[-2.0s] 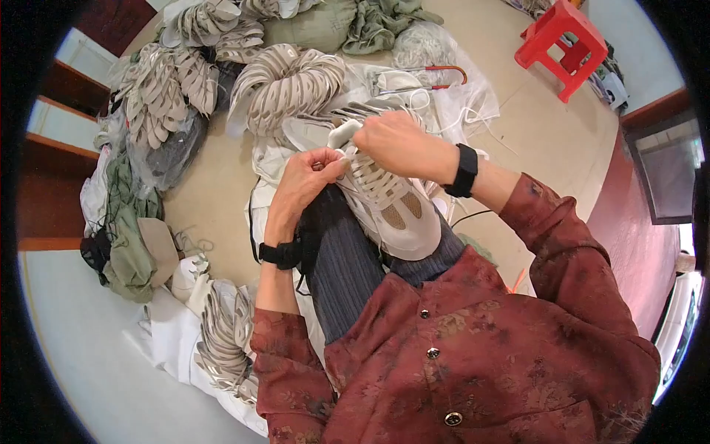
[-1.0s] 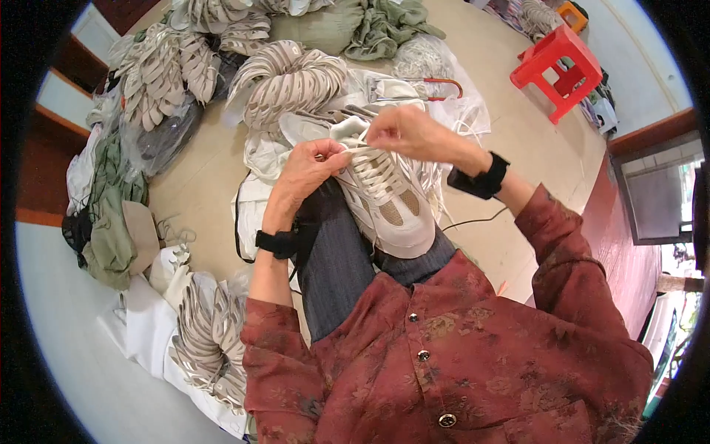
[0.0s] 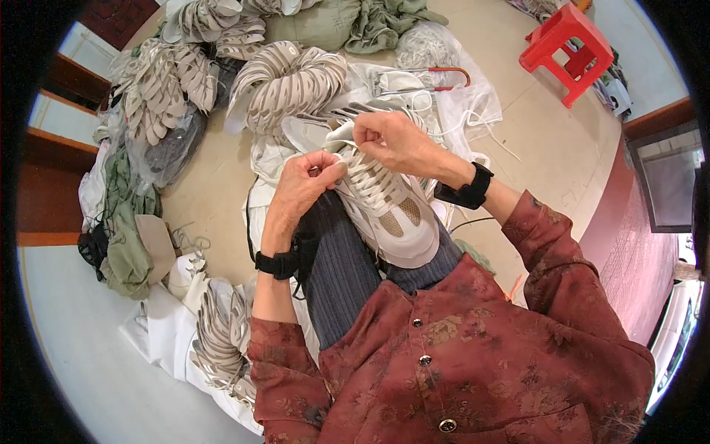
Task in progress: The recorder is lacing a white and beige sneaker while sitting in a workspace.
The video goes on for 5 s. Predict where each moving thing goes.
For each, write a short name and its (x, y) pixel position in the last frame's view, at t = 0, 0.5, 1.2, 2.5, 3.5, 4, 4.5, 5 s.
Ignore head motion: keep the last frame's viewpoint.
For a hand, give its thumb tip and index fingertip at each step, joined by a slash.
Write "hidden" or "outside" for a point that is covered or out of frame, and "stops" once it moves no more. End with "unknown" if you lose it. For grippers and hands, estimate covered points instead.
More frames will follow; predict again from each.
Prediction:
left hand: (345, 167)/(341, 171) (336, 159)/(339, 162) (329, 143)/(326, 142) (324, 177)/(324, 160) (347, 166)/(344, 170) (340, 159)/(339, 162) (328, 156)/(327, 143) (341, 181)/(344, 167)
right hand: (365, 144)/(365, 143) (390, 136)/(389, 137) (388, 133)/(384, 135) (392, 151)/(382, 145) (376, 157)/(379, 160) (378, 152)/(384, 152) (364, 150)/(367, 151) (381, 163)/(371, 155)

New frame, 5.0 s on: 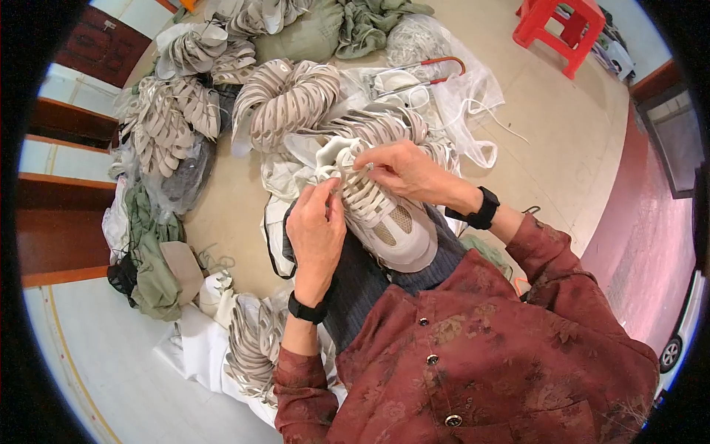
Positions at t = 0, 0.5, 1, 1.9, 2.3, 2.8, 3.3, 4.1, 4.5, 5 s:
left hand: (334, 196)/(335, 183) (339, 192)/(336, 190) (348, 194)/(346, 192) (344, 196)/(339, 192) (342, 191)/(334, 195) (357, 191)/(352, 196) (355, 193)/(352, 200) (312, 184)/(320, 177) (308, 194)/(314, 165) (332, 198)/(343, 152)
right hand: (369, 174)/(360, 167) (372, 187)/(375, 184) (370, 185)/(373, 180) (375, 188)/(378, 183) (373, 192)/(379, 183) (377, 189)/(380, 181) (374, 189)/(378, 182) (371, 183)/(373, 180) (363, 166)/(357, 166) (392, 183)/(389, 183)

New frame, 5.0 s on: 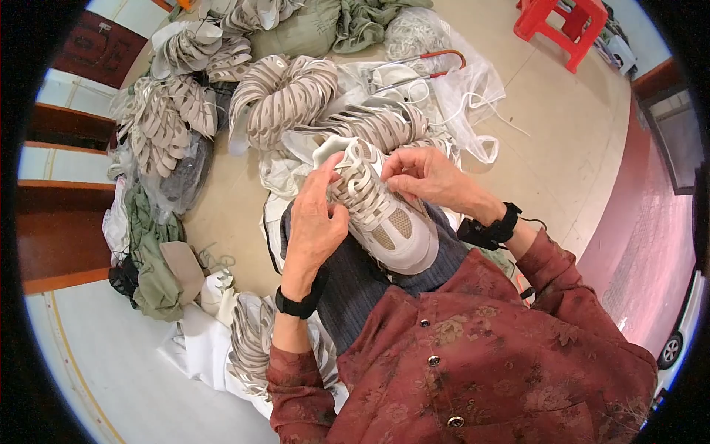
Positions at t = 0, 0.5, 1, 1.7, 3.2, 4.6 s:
left hand: (330, 199)/(341, 152) (331, 192)/(329, 155) (337, 183)/(335, 159) (332, 194)/(332, 175) (336, 182)/(337, 181) (334, 168)/(348, 156)

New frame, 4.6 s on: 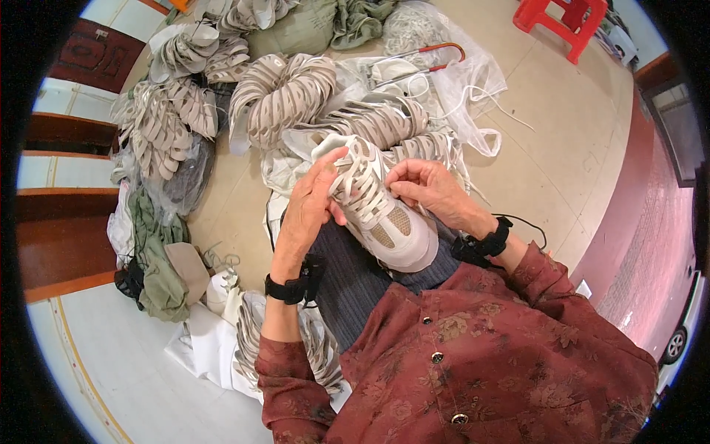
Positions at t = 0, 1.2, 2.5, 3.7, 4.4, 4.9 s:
left hand: (331, 167)/(346, 154) (307, 161)/(318, 144) (291, 153)/(317, 140) (295, 150)/(315, 138) (293, 151)/(313, 136) (292, 157)/(311, 141)
right hand: (394, 189)/(388, 187) (345, 177)/(345, 172) (330, 183)/(339, 178) (336, 169)/(328, 170) (343, 165)/(340, 155) (347, 133)/(347, 131)

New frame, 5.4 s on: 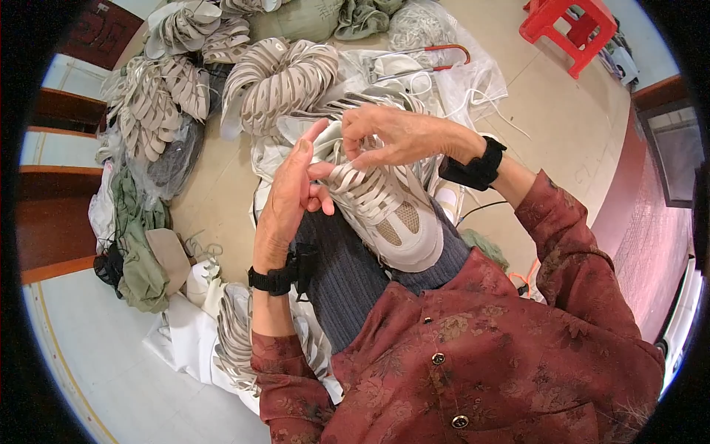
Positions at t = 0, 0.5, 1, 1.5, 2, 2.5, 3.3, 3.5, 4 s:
white and beige sneaker upper: (386, 210) (386, 209) (384, 205) (382, 204) (380, 198) (310, 156) (373, 187) (371, 185) (394, 201)
white shoelace: (362, 184) (363, 181) (359, 178) (360, 181) (359, 178) (275, 146) (350, 166) (347, 169) (361, 178)
left hand: (304, 141)/(323, 128) (317, 136)/(333, 128) (307, 138)/(333, 132) (307, 141)/(328, 134) (333, 151)/(338, 153) (271, 140)/(284, 136) (328, 134)/(322, 137) (338, 120)/(339, 125) (325, 159)/(335, 158)
right hand: (358, 168)/(360, 158) (366, 150)/(368, 152) (365, 142)/(362, 146) (380, 159)/(374, 157) (426, 198)/(416, 177) (433, 206)/(429, 173) (439, 209)/(433, 177) (434, 208)/(430, 176) (432, 211)/(425, 181)

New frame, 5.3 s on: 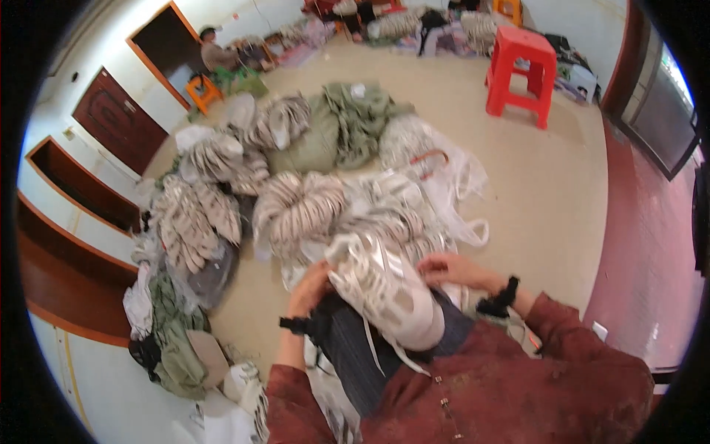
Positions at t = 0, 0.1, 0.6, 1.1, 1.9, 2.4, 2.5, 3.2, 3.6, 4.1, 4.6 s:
white and beige sneaker upper: (385, 291) (380, 287) (338, 381) (347, 378) (327, 346) (386, 304) (389, 300) hidden hidden hidden hidden
white and beige sneaker upper: hidden hidden (399, 300) (392, 287) (476, 234) (469, 220) (454, 219) (385, 294) (385, 298) (394, 294) (397, 305)
white shoelace: (364, 282) (359, 277) (328, 407) (333, 404) (311, 367) (368, 302) (374, 300) hidden hidden hidden hidden
left hand: (339, 264)/(345, 259) (320, 266)/(325, 261) (278, 369)/(287, 352) (293, 371)/(298, 356) (270, 345)/(279, 330) (338, 276)/(341, 271) (344, 270)/(347, 266) (307, 267)/(335, 265) (321, 270)/(336, 268) (333, 271)/(338, 262) (343, 286)/(340, 277)
right hand: (425, 280)/(417, 272) (418, 261)/(414, 259) (356, 260)/(353, 251) (360, 240)/(356, 232) (461, 187)/(452, 181) (460, 174)/(446, 168) (447, 172)/(433, 165) (333, 250)/(323, 245) (337, 253)/(328, 248) (367, 244)/(352, 243) (378, 266)/(353, 252)

